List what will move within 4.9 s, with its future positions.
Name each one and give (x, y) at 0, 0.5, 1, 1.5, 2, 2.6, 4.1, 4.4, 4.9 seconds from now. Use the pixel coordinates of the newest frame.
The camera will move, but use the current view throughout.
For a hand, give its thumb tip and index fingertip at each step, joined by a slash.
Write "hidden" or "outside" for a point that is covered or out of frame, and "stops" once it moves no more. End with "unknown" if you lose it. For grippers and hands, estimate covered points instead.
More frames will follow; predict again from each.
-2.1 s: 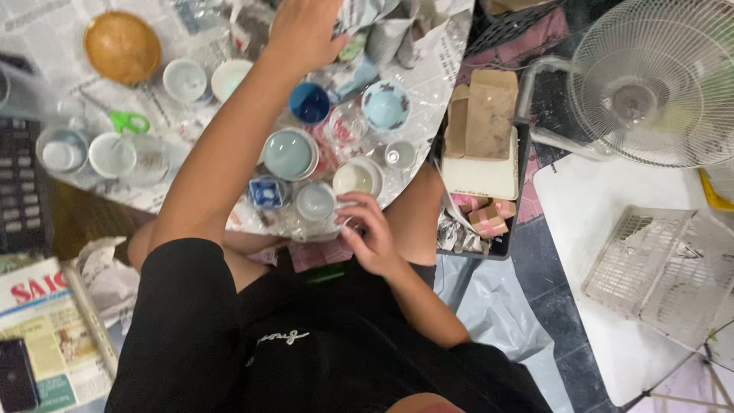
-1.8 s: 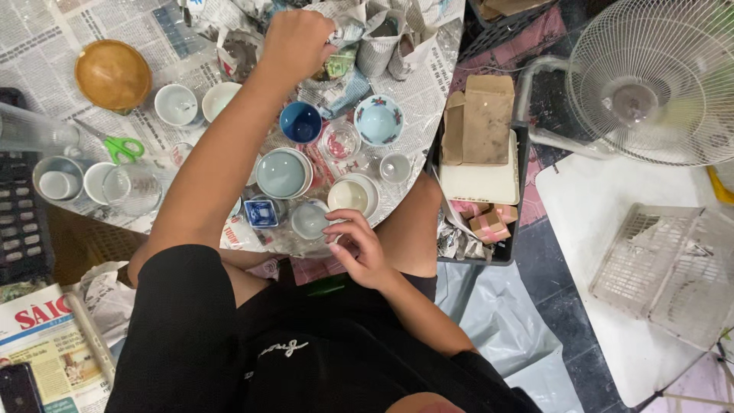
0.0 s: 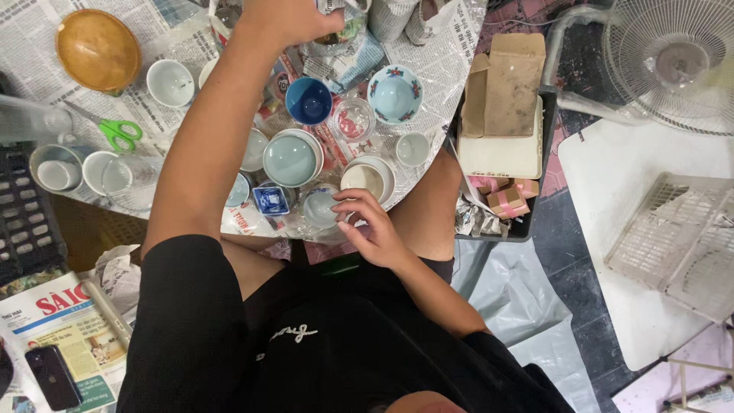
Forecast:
newspaper sheet with blue stripe: hidden hidden hidden (351, 271) (374, 261) (381, 260) (361, 238) (361, 254) (354, 244)
glossy black dish: hidden hidden hidden hidden hidden (385, 254) (253, 275) (100, 221) (122, 158)
right hand: (342, 225)/(335, 210) (342, 227)/(335, 214) (357, 231)/(350, 204) (374, 275)/(338, 234) (396, 264)/(362, 220) (395, 274)/(360, 226) (386, 234)/(368, 225) (376, 247)/(356, 229) (369, 233)/(351, 229)

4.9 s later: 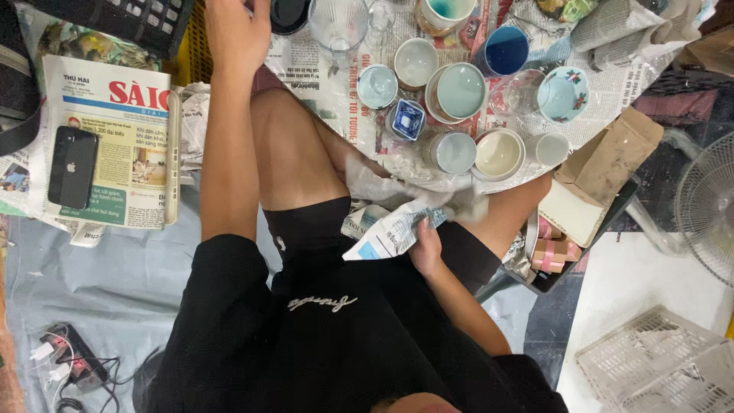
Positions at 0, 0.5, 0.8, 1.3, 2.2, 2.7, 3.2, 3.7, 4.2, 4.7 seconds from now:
newspaper sheet with blue stripe: (404, 218) (404, 215) (403, 213) (411, 213) (422, 230) (404, 215) (385, 202) (425, 194) (422, 207) (416, 220)
glossy black dish: (287, 11) (289, 15) (286, 14) (280, 34) stops
left hand: outside outside/(258, 12) outside (270, 62)/(260, 45) (417, 264)/(419, 200) (411, 258)/(413, 218) (362, 181)/(365, 167) (386, 202)/(392, 173) (378, 213)/(380, 195) (370, 192)/(375, 182)
right hand: (426, 216)/(407, 205) (427, 215)/(409, 204) (425, 216)/(409, 201) (431, 212)/(415, 185) (411, 224)/(440, 201) (408, 227)/(422, 192) (449, 211)/(443, 200) (465, 197)/(475, 187) (484, 205)/(490, 196) (465, 210)/(474, 196)

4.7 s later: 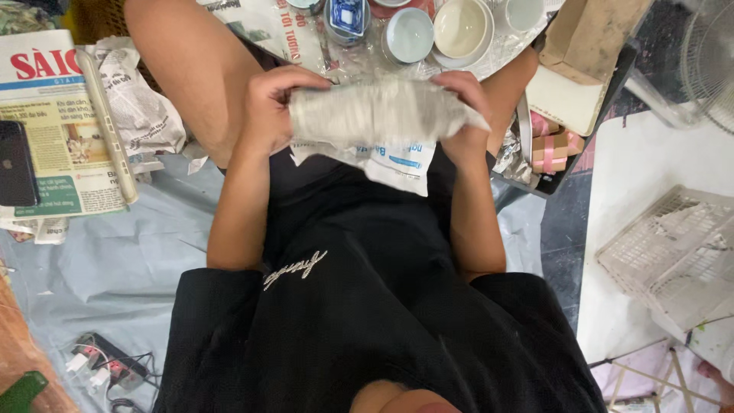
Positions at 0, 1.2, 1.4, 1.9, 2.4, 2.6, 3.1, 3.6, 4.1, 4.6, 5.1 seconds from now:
newspaper sheet with blue stripe: (381, 124) (371, 116) (372, 117) (380, 148) (406, 141) (404, 139) (386, 152) (386, 130) (393, 113) (398, 113) (391, 113)
left hand: (322, 102)/(323, 89) (327, 84)/(314, 45) (327, 80)/(313, 44) (386, 126)/(391, 112) (378, 114)/(373, 109) (380, 108)/(367, 102) (386, 119)/(381, 112) (374, 113)/(367, 100) (377, 96)/(375, 93) (373, 90)/(375, 89) (357, 83)/(363, 72)
right hand: (434, 102)/(438, 81) (421, 120)/(473, 60) (419, 124)/(465, 66) (417, 126)/(418, 104) (472, 103)/(474, 97) (468, 102)/(469, 93) (436, 90)/(426, 87) (430, 119)/(440, 99) (420, 99)/(421, 85) (450, 92)/(445, 113) (433, 105)/(435, 93)

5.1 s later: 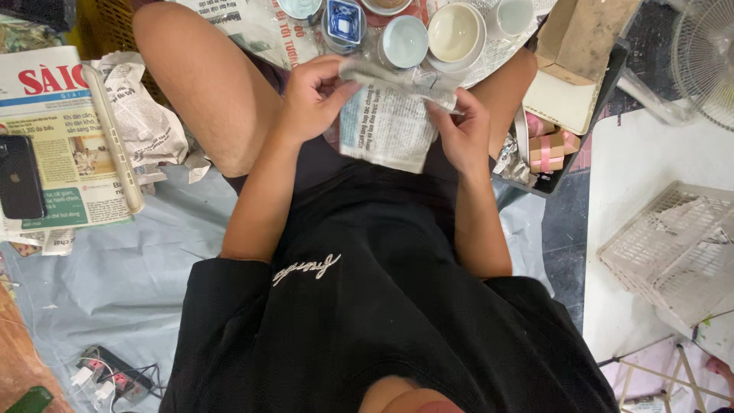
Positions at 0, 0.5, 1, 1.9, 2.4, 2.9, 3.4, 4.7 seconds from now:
newspaper sheet with blue stripe: (390, 115) (391, 125) (400, 118) (389, 124) (389, 128) (393, 97) (389, 96) (386, 110)
left hand: (355, 86)/(361, 75) (341, 90)/(361, 93) (360, 109)/(362, 99) (378, 110)/(374, 97) (382, 123)/(378, 109) (377, 98)/(373, 89) (370, 93)/(371, 79) (378, 98)/(378, 84)
right hand: (431, 105)/(432, 93) (448, 109)/(435, 104) (429, 107)/(438, 86) (419, 111)/(421, 106) (419, 103)/(417, 97) (410, 104)/(441, 57) (420, 96)/(420, 89) (403, 109)/(415, 81)

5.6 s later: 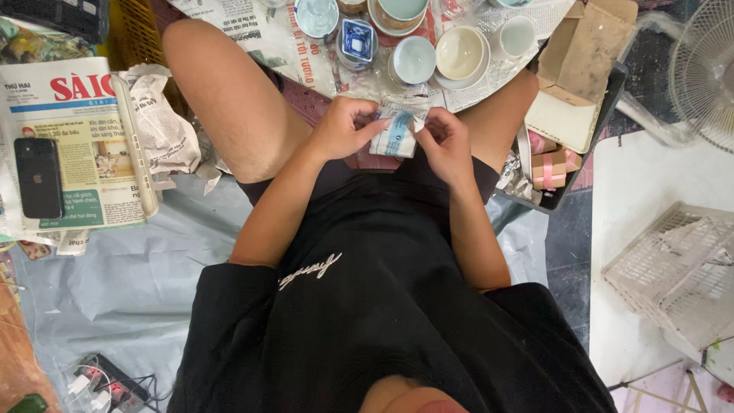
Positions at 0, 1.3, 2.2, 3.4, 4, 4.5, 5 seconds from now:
left hand: (388, 124)/(380, 123) (381, 109)/(387, 98) (383, 122)/(382, 113) (375, 120)/(391, 124) (377, 123)/(391, 111) (389, 118)/(388, 108) (385, 125)/(384, 116)
right hand: (412, 127)/(414, 121) (400, 127)/(408, 104) (398, 129)/(398, 117) (403, 137)/(397, 115) (404, 124)/(397, 113) (396, 126)/(392, 119) (399, 124)/(399, 134)

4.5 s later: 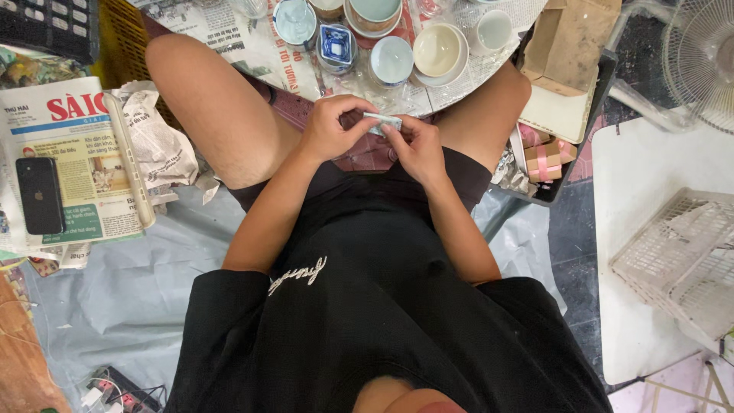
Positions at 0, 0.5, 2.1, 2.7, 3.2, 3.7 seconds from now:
right hand: (384, 127)/(381, 120) (386, 125)/(387, 134) (284, 166)/(272, 160) (344, 130)/(335, 121) (351, 123)/(343, 113) (383, 113)/(380, 91)

